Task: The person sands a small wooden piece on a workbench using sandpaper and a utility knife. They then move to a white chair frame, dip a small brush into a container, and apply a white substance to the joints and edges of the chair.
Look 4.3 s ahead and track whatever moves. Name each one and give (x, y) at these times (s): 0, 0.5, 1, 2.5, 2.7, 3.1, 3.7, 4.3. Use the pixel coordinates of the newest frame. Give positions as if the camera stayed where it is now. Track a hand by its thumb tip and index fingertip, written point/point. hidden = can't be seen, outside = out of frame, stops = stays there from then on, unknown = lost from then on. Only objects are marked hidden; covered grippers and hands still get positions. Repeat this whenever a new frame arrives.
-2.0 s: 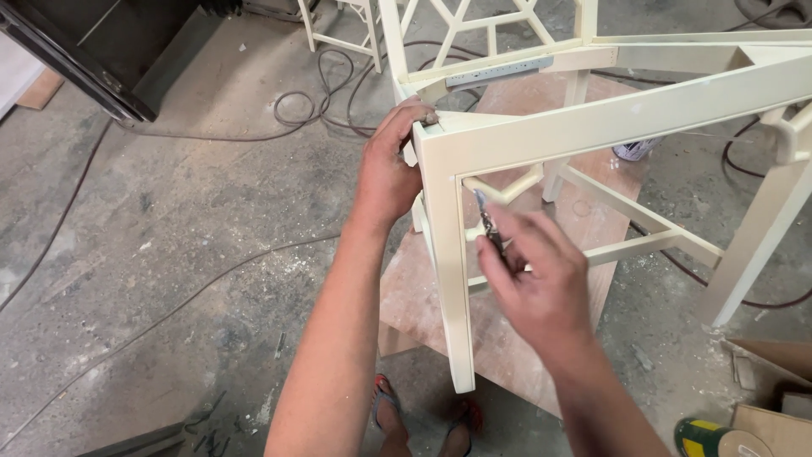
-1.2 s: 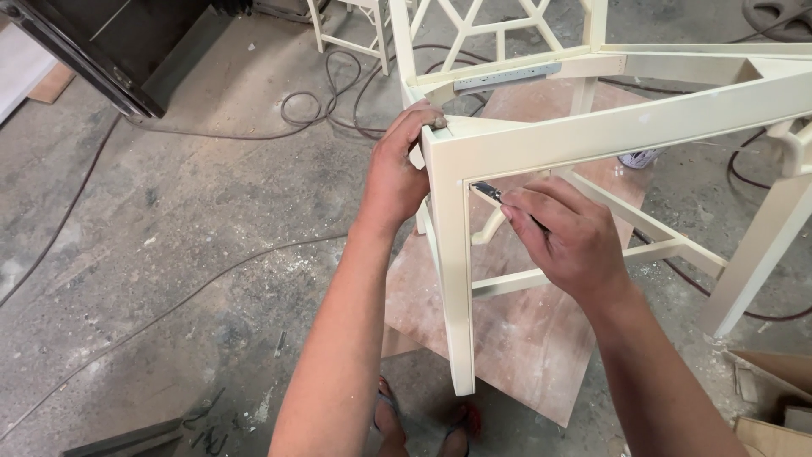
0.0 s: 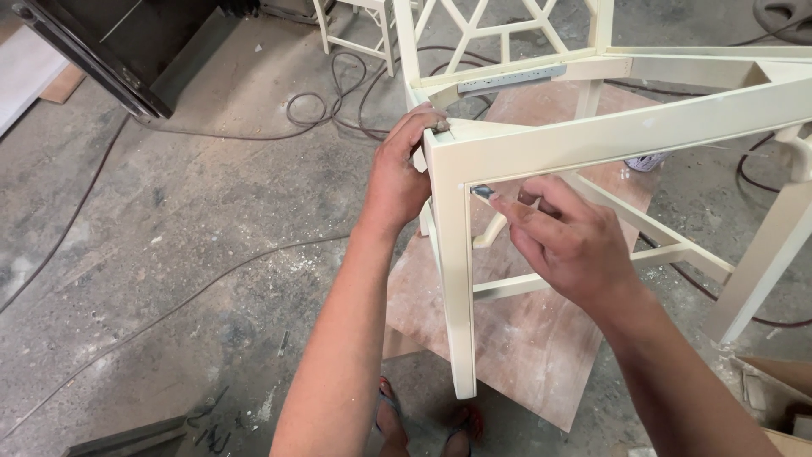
small dark utility knife: (510, 206) (516, 205) (514, 205) (522, 194) (522, 192) (517, 209) (527, 195) (524, 202)
left hand: (456, 155)/(445, 128) (457, 156)/(446, 130) (457, 155)/(446, 129) (438, 158)/(449, 125) stops
right hand: (519, 209)/(497, 203) (529, 209)/(502, 200) (523, 215)/(498, 200) (524, 192)/(530, 202) (522, 192)/(526, 197) (521, 215)/(518, 209) (534, 207)/(502, 194) (535, 207)/(505, 201)

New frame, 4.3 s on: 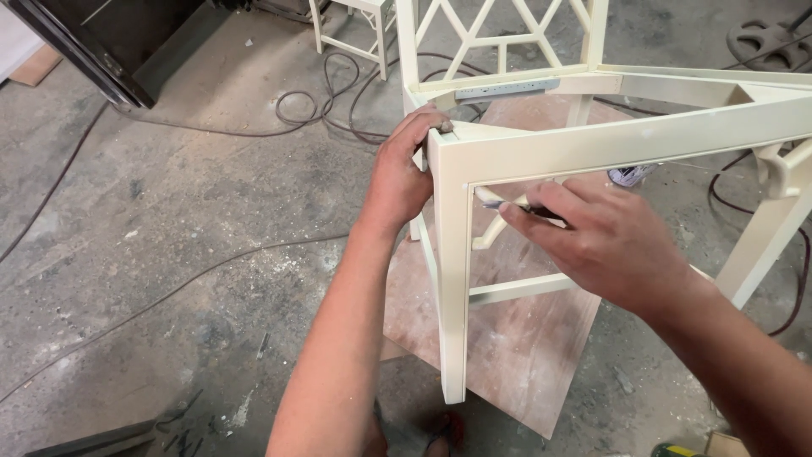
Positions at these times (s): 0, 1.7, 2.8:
cream lattice-back chair frame: (596, 122) (618, 161) (557, 200)
small dark utility knife: (527, 208) outside hidden
left hand: (440, 156)/(450, 130) (453, 204)/(463, 177) (373, 245)/(391, 247)
right hand: (537, 214)/(508, 206) outside/(801, 344) unknown

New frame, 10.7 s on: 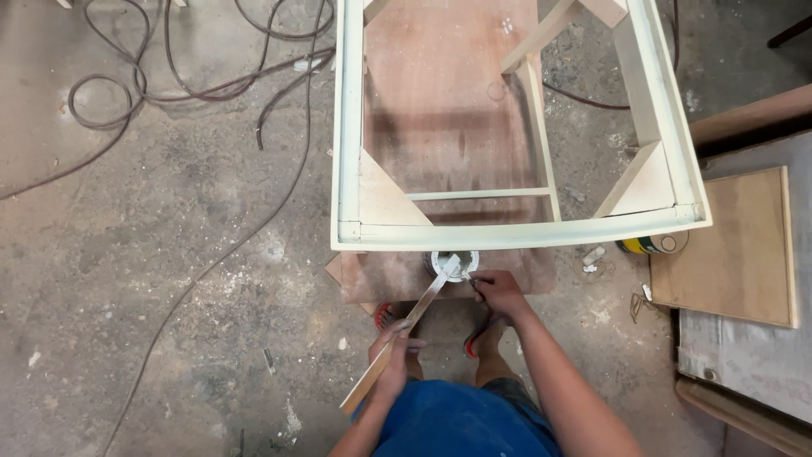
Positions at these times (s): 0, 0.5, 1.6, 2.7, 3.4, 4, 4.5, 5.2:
cream lattice-back chair frame: (485, 86) (485, 86) (525, 3) outside outside outside outside outside
small dark utility knife: (475, 281) (560, 311) (722, 153) outside outside outside outside outside
flat wooden stirring stick: (400, 334) (428, 310) (428, 310) hidden hidden hidden hidden hidden
left hand: (405, 330)/(412, 319) (373, 299)/(374, 273) (257, 41)/(291, 18) outside outside outside outside outside
right hand: (479, 283)/(469, 278) (559, 302)/(554, 305) (743, 149)/(718, 154) outside outside outside outside outside

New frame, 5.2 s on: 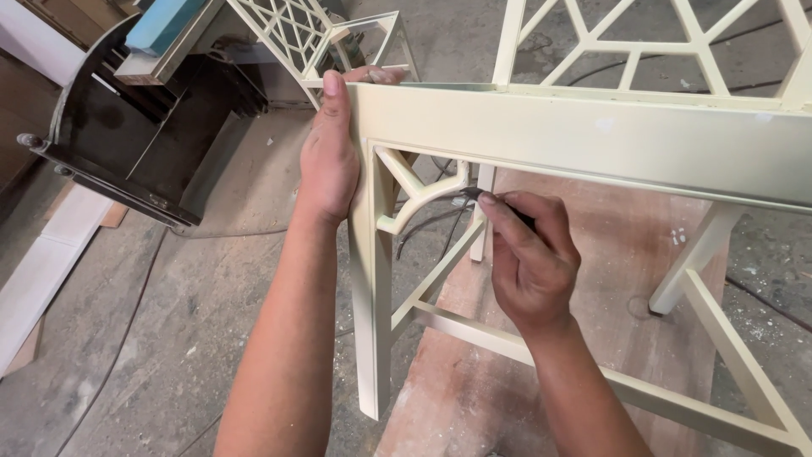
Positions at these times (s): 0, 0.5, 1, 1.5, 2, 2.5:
cream lattice-back chair frame: (609, 140) (595, 138) (552, 135) (541, 141) (535, 141) (527, 138)
small dark utility knife: (501, 207) (495, 205) (443, 250) (409, 256) (401, 244) (393, 239)
left hand: (326, 76)/(394, 84) (327, 78)/(397, 81) (335, 79)/(401, 87) (332, 85)/(398, 89) (334, 87)/(397, 92) (338, 90)/(372, 73)
right hand: (496, 216)/(488, 201) (494, 223)/(486, 204) (452, 264)/(445, 249) (419, 272)/(411, 254) (406, 251)/(400, 240) (414, 254)/(400, 240)

